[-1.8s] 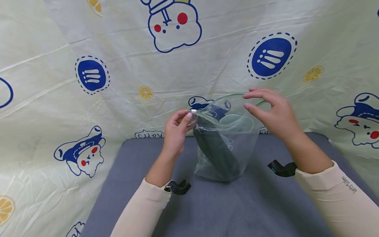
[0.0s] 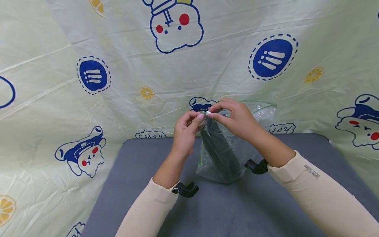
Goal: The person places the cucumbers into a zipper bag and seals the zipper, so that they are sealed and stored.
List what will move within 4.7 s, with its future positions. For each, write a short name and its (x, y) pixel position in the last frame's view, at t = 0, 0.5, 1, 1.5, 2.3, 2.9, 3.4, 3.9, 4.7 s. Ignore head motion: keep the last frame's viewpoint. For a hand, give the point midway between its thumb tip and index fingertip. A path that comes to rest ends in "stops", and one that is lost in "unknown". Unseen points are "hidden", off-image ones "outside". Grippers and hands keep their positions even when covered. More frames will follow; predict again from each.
clear zipper bag with cucumbers: (228, 142) (227, 143) (226, 144) (224, 144) (222, 145) (221, 146) (221, 146) stops
left hand: (209, 115) (207, 116) (206, 116) (204, 115) (199, 117) (196, 118) (193, 119) (190, 119) (185, 120)
right hand: (216, 115) (219, 116) (221, 117) (224, 116) (229, 115) (234, 115) (239, 114) (246, 112) (259, 109)

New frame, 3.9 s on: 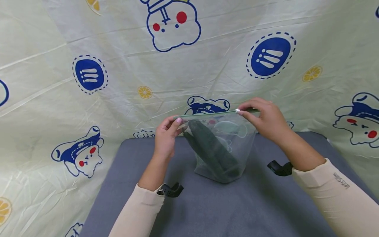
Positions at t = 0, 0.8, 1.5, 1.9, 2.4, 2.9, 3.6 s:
clear zipper bag with cucumbers: (218, 145) (216, 144) (215, 143) (216, 142) (208, 118) (207, 128) (213, 153)
left hand: (188, 118) (183, 119) (181, 120) (182, 117) (184, 108) (180, 126) (192, 167)
right hand: (244, 112) (257, 108) (255, 107) (252, 100) (250, 100) (251, 122) (256, 159)

